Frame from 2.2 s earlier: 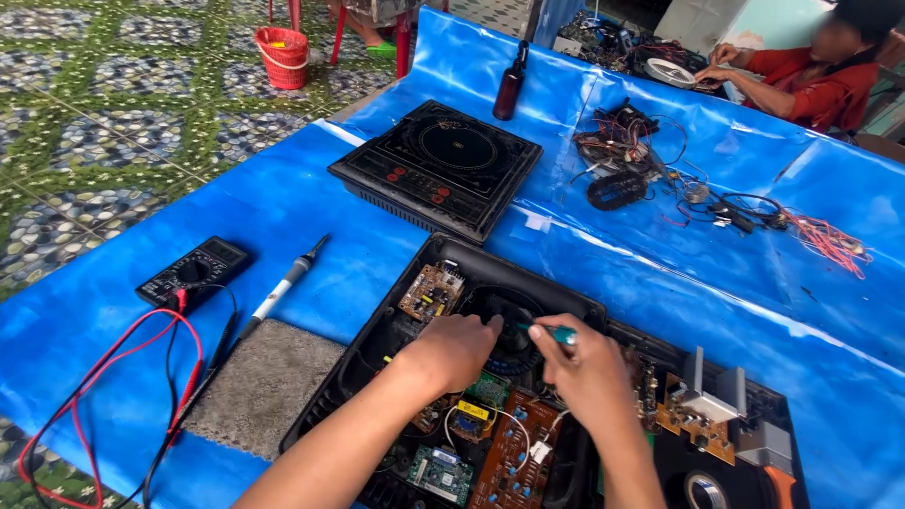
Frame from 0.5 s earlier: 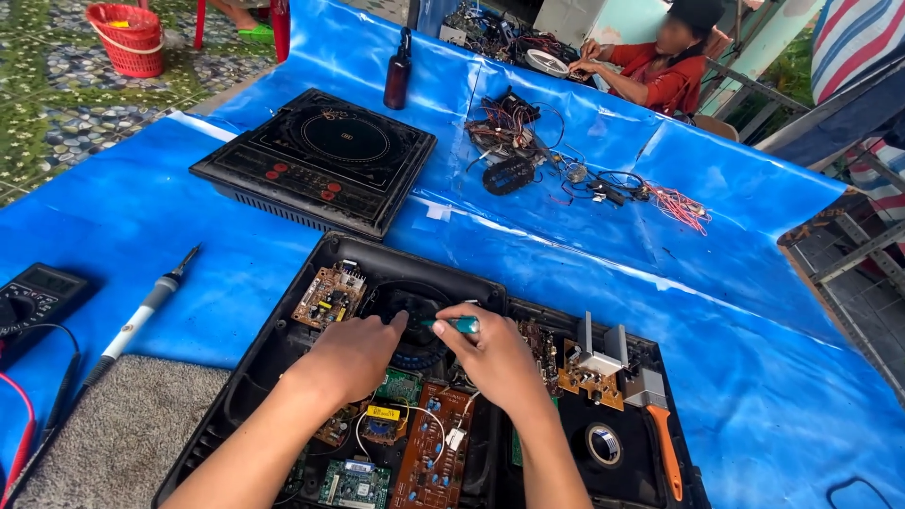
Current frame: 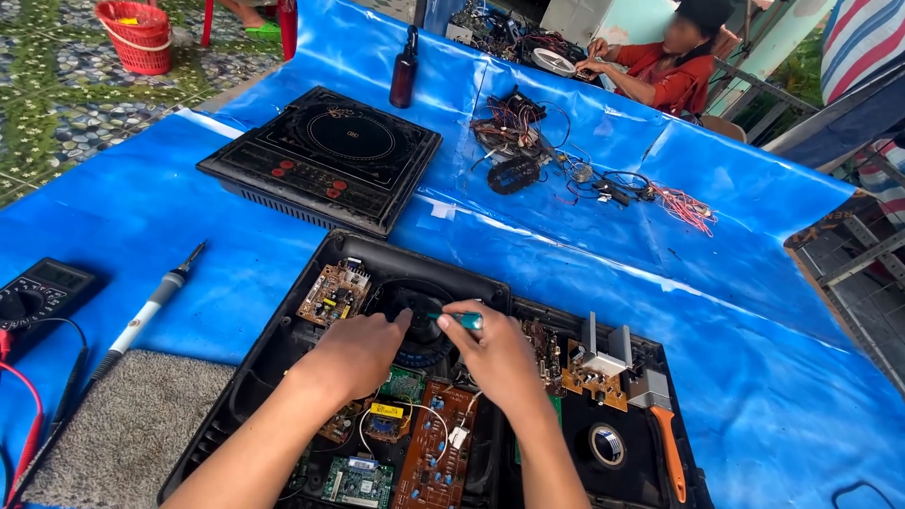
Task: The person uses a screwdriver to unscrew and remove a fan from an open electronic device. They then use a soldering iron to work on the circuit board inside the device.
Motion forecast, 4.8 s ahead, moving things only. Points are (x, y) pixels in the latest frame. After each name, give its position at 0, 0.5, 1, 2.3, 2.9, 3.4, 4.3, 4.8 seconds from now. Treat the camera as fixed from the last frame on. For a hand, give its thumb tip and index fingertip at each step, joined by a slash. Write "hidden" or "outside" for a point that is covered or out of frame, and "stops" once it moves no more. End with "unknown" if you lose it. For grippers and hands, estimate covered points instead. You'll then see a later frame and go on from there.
teal screwdriver: (455, 320) (452, 325) (457, 323) (451, 322) (509, 300) (500, 307) (626, 351) (730, 360)
left hand: (376, 343)/(404, 315) (378, 346)/(405, 316) (376, 345)/(404, 314) (384, 341)/(391, 338) (380, 340)/(392, 335) (381, 340)/(400, 325) (406, 355)/(408, 310) (438, 417)/(455, 335)
right hand: (448, 322)/(439, 318) (446, 323)/(436, 314) (449, 326)/(439, 316) (444, 325)/(436, 315) (514, 283)/(509, 301) (492, 294)/(497, 312) (608, 346)/(617, 340) (725, 360)/(722, 344)

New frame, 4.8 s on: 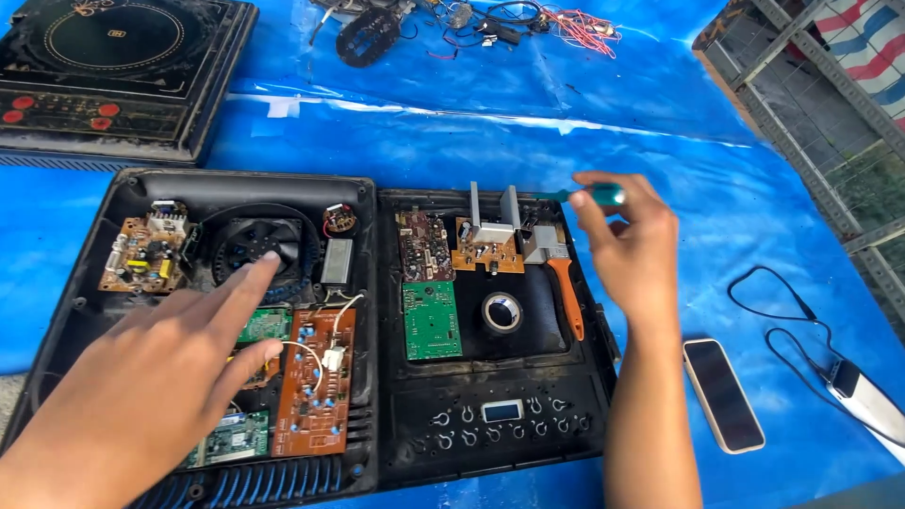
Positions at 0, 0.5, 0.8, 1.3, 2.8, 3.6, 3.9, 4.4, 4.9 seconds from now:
teal screwdriver: (580, 195) (606, 228) (461, 243) (460, 335) (445, 397) hidden hidden hidden hidden
white and grey soldering iron: outside outside outside outside outside (38, 127) (94, 110) (73, 139) (153, 129)
left hand: (272, 355)/(272, 258) outside outside outside/(114, 494) outside outside unknown
right hand: (579, 196)/(577, 178) (633, 208)/(634, 210) (481, 246)/(489, 243) (472, 337)/(492, 341) unknown

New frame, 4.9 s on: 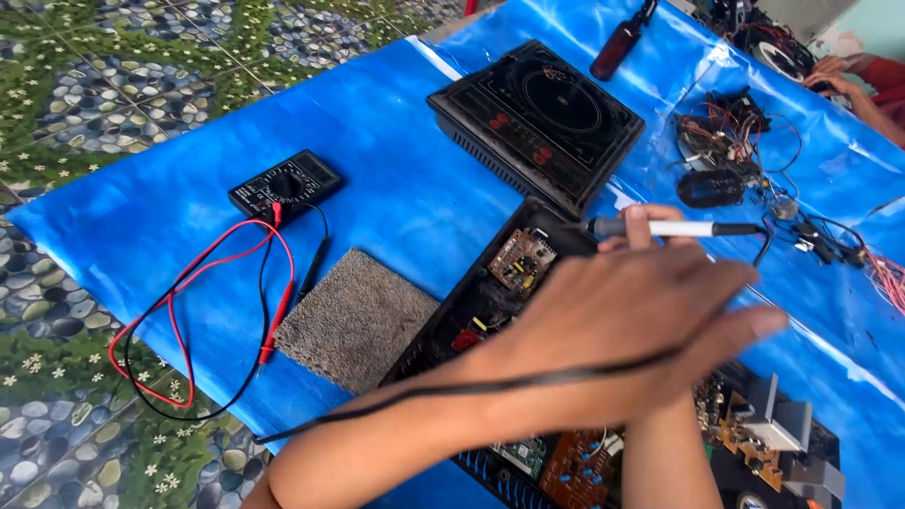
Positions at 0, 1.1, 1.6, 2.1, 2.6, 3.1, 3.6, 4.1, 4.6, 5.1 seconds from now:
white and grey soldering iron: (658, 228) (626, 268) (621, 267) (623, 265) (649, 267) (638, 264) (641, 266) (643, 267) (645, 279) (607, 268)
left hand: (762, 323)/(737, 288) (669, 291)/(601, 307) (672, 295)/(600, 318) (670, 299)/(591, 321) (664, 294)/(603, 314) (673, 299)/(593, 317) (670, 303)/(597, 316) (673, 305)/(600, 316) (672, 298)/(599, 313) (652, 289)/(577, 318)
right hand: (626, 202)/(625, 208) (627, 259)/(602, 280) (599, 259)/(588, 269) (591, 258)/(586, 273) (633, 260)/(610, 256) (623, 256)/(599, 272) (639, 269)/(592, 273) (654, 284)/(592, 280) (588, 274)/(583, 294) (576, 269)/(577, 279)

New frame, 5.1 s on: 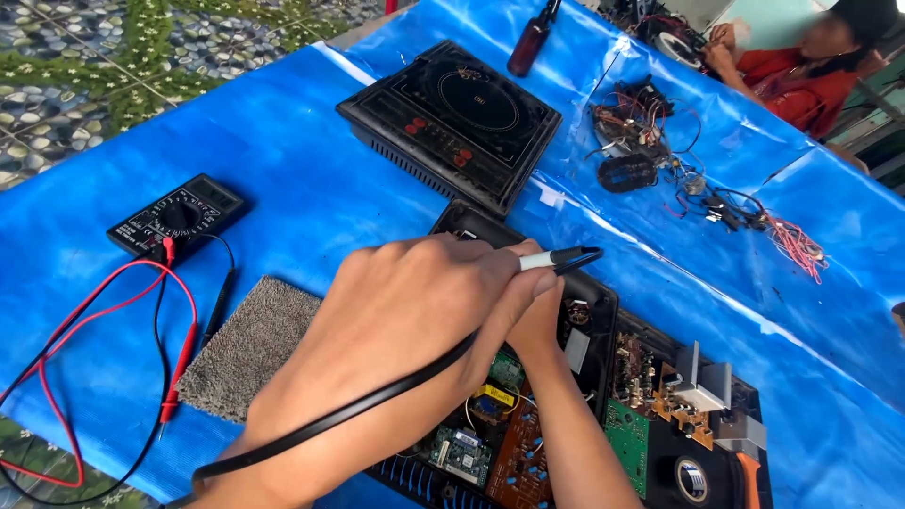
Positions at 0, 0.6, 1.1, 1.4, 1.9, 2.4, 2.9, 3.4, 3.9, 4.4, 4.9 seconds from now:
white and grey soldering iron: (530, 262) (533, 263) (540, 264) (557, 265) (543, 264) stops
right hand: (504, 265)/(506, 275) (506, 266)/(506, 269) (515, 263)/(510, 267) (530, 251)/(526, 267) (528, 249)/(524, 265) (528, 251)/(525, 267) (528, 249)/(526, 264) (528, 249)/(526, 264) (527, 249)/(525, 264) (522, 248)/(522, 263) (522, 259)/(517, 272)

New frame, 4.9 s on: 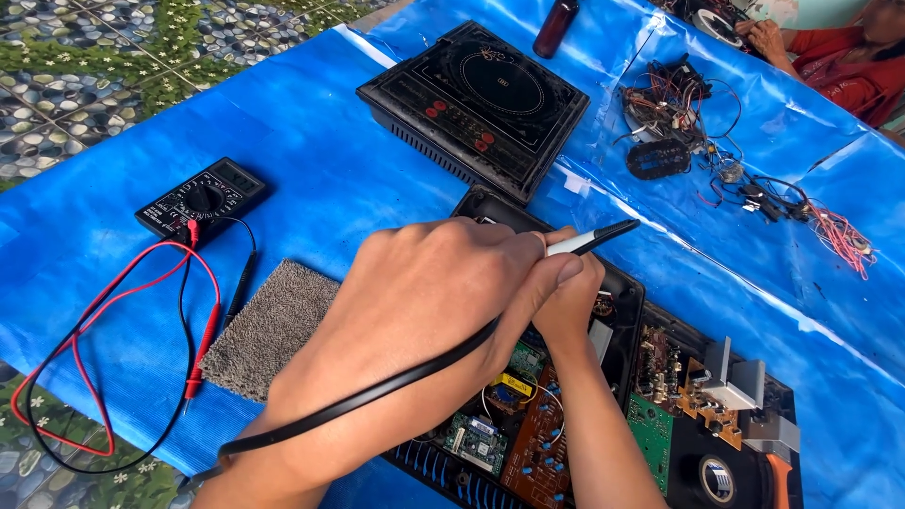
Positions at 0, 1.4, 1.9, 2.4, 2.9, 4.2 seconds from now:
white and grey soldering iron: (564, 246) (567, 247) (567, 248) (590, 211) (593, 304) (577, 328)
left hand: (562, 267)/(507, 299) (565, 273)/(519, 297) (567, 270)/(513, 301) (600, 239)/(531, 297) (646, 215)/(585, 315) (619, 245)/(563, 341)
right hand: (541, 244)/(536, 258) (545, 237)/(539, 253) (546, 234)/(540, 252) (544, 246)/(561, 266) (557, 307)/(557, 305) (558, 336)/(546, 341)

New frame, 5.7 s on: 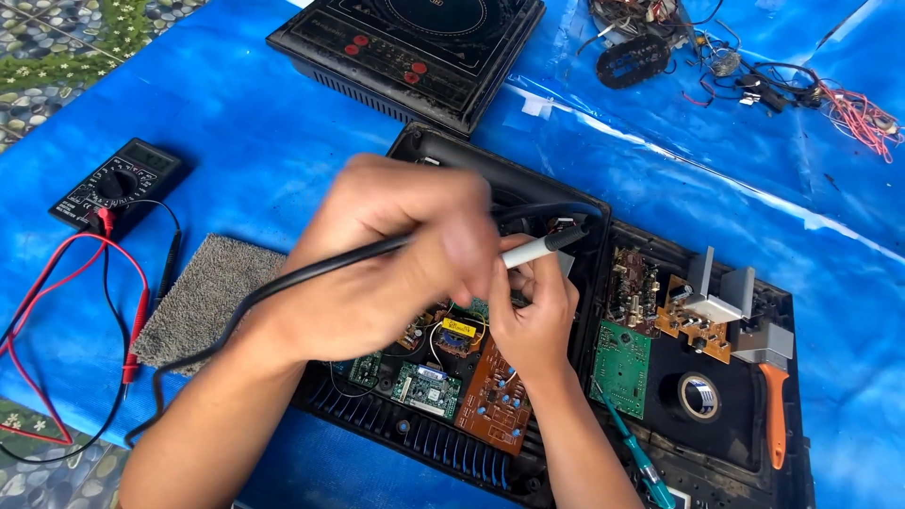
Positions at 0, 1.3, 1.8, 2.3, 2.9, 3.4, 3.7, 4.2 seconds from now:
white and grey soldering iron: (520, 254) (510, 253) (502, 256) (510, 259) (515, 248) (514, 259) (512, 262) (515, 271)
right hand: (490, 265)/(499, 248) (486, 262)/(494, 253) (490, 255)/(496, 244) (491, 268)/(491, 252) (493, 268)/(500, 269) (491, 267)/(494, 252) (488, 268)/(492, 258) (494, 271)/(497, 261)

